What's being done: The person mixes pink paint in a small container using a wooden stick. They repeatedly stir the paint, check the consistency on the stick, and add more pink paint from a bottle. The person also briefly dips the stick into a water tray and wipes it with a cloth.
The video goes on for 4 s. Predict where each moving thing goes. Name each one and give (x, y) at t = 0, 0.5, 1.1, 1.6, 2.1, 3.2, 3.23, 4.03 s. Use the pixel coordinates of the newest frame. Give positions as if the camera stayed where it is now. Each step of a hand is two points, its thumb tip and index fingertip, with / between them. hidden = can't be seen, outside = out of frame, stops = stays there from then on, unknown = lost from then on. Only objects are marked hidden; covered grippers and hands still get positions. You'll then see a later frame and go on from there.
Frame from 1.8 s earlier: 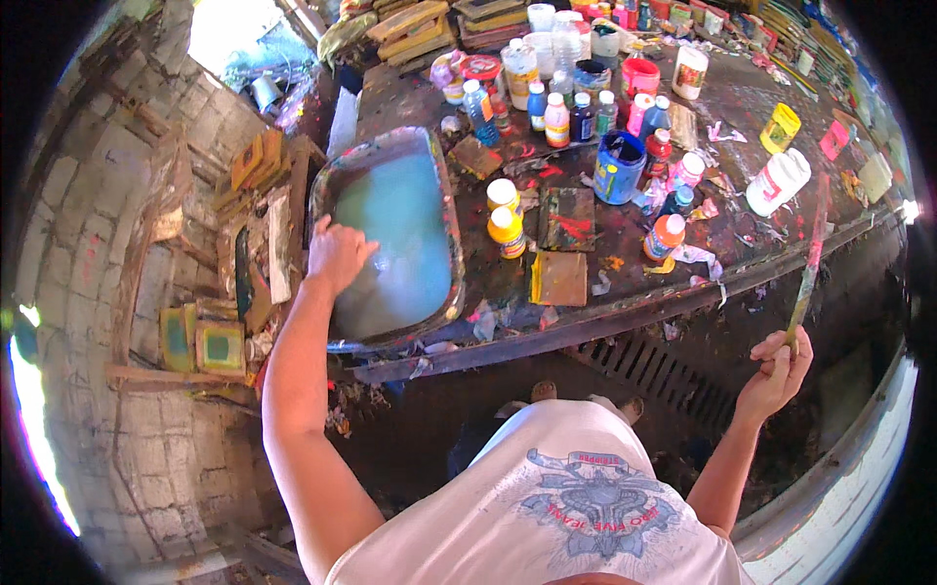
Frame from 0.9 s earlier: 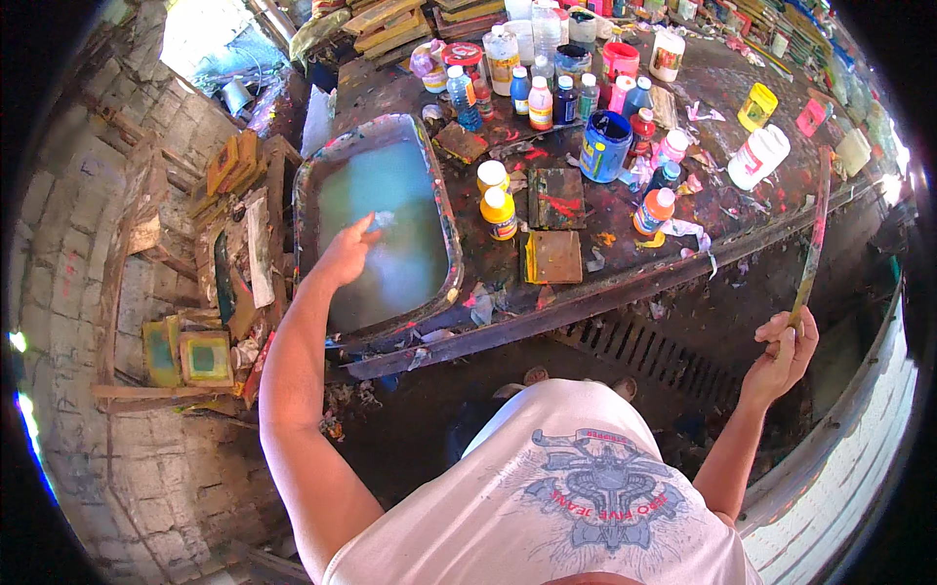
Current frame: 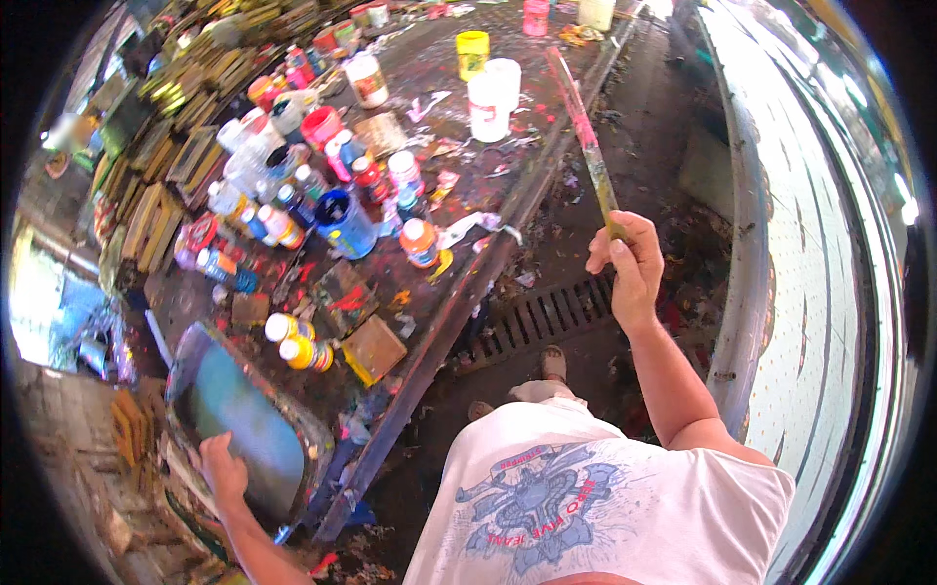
paint-stained wooden stirring stick: (589, 146) (668, 129) (735, 146) (719, 103) (697, 59) (570, 11) (566, 14) (552, 63)
crumpled white and yellow cloth: (580, 34) (580, 34) (580, 34) (580, 34) (580, 34) (545, 44) (545, 45) (495, 61)
left hand: (240, 450)/(228, 433) (196, 336)/(195, 339) (558, 102)/(566, 65) (590, 71)/(592, 43) (600, 58)/(599, 37) (540, 41)/(535, 38) (538, 42)/(533, 37) (495, 55)/(493, 58)
right hand: (619, 240)/(615, 215) (676, 203)/(673, 183) (742, 199)/(738, 189) (733, 151)/(729, 143) (717, 97)/(713, 94) (608, 42)/(597, 42) (600, 43)/(591, 43) (593, 70)/(592, 74)

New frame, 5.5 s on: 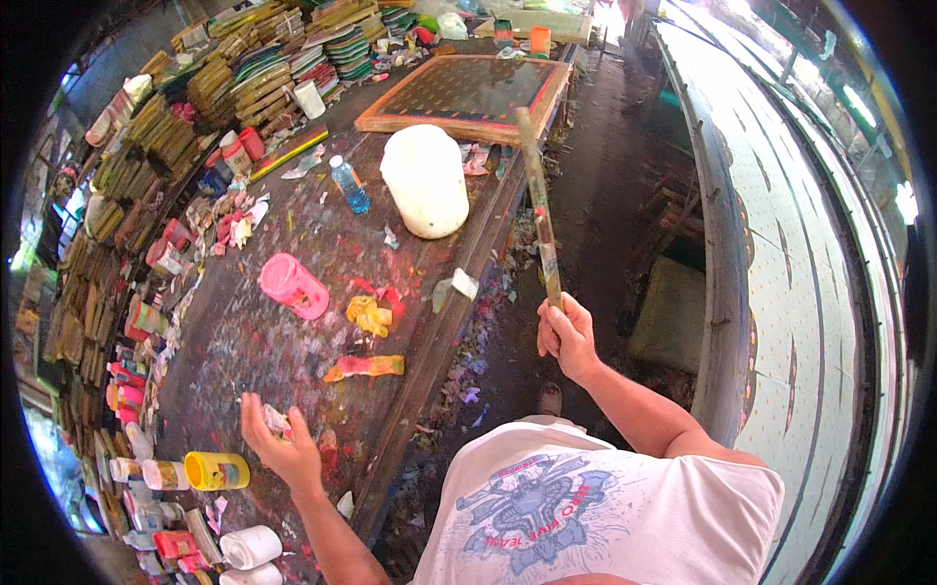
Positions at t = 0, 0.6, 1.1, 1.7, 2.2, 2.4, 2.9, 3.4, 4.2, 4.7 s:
paint-stained wooden stirring stick: (540, 209) (592, 176) (473, 176) stops
crumpled white and yellow cloth: (274, 421) (276, 441) stops
left hand: (288, 413)/(250, 394) (544, 256)/(542, 239) (561, 186)/(560, 174) (559, 120)/(558, 110) (584, 61)/(580, 52) (581, 52)/(579, 44) (558, 46)/(555, 40) (568, 50)/(560, 47) (594, 52)/(590, 52) (595, 53)/(589, 52)
right hand: (548, 306)/(539, 314) (624, 232)/(611, 242) (516, 199)/(499, 199) (579, 168)/(568, 170) (635, 97)/(629, 95) (627, 87)/(621, 85) (582, 70)/(573, 64) (541, 69)/(529, 60) (490, 52)/(486, 37) (501, 42)/(500, 28)

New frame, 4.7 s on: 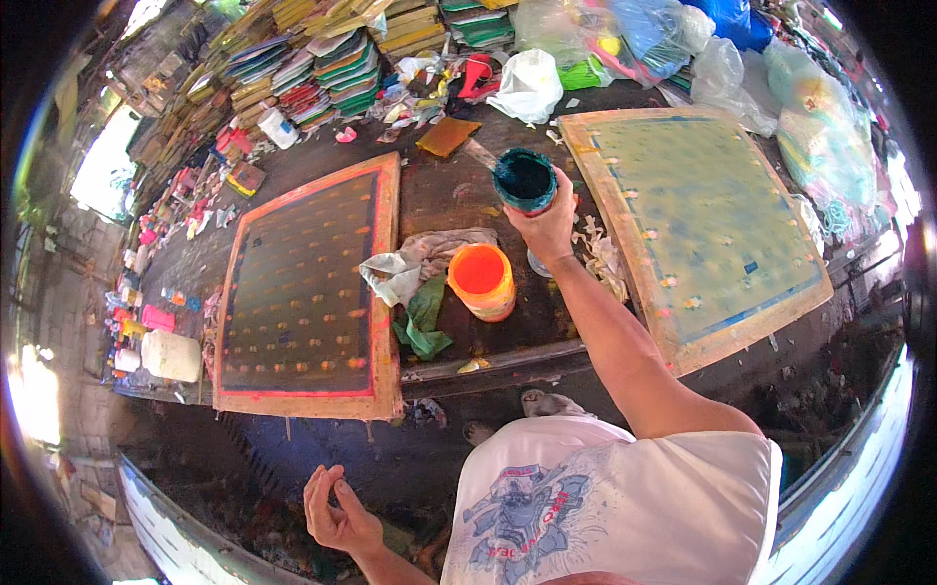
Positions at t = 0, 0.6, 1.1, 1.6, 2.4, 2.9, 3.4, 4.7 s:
dark teal paint container with stirrer: (526, 183) (320, 294) (240, 514) (227, 543) (161, 462) (150, 390) (161, 357) (158, 352)
left hand: (333, 482)/(327, 470) (370, 440)/(313, 422) (290, 495)/(252, 494) (257, 532)/(234, 528) (191, 458)/(175, 452) (176, 398)/(162, 380) (184, 371)/(177, 349) (173, 383)/(178, 354)
right hand: (508, 205)/(548, 167) (347, 351)/(338, 235) (287, 525)/(234, 478) (214, 464)/(189, 463) (118, 330)/(112, 330) (118, 302)/(115, 295) (170, 351)/(166, 344) (159, 371)/(161, 324)

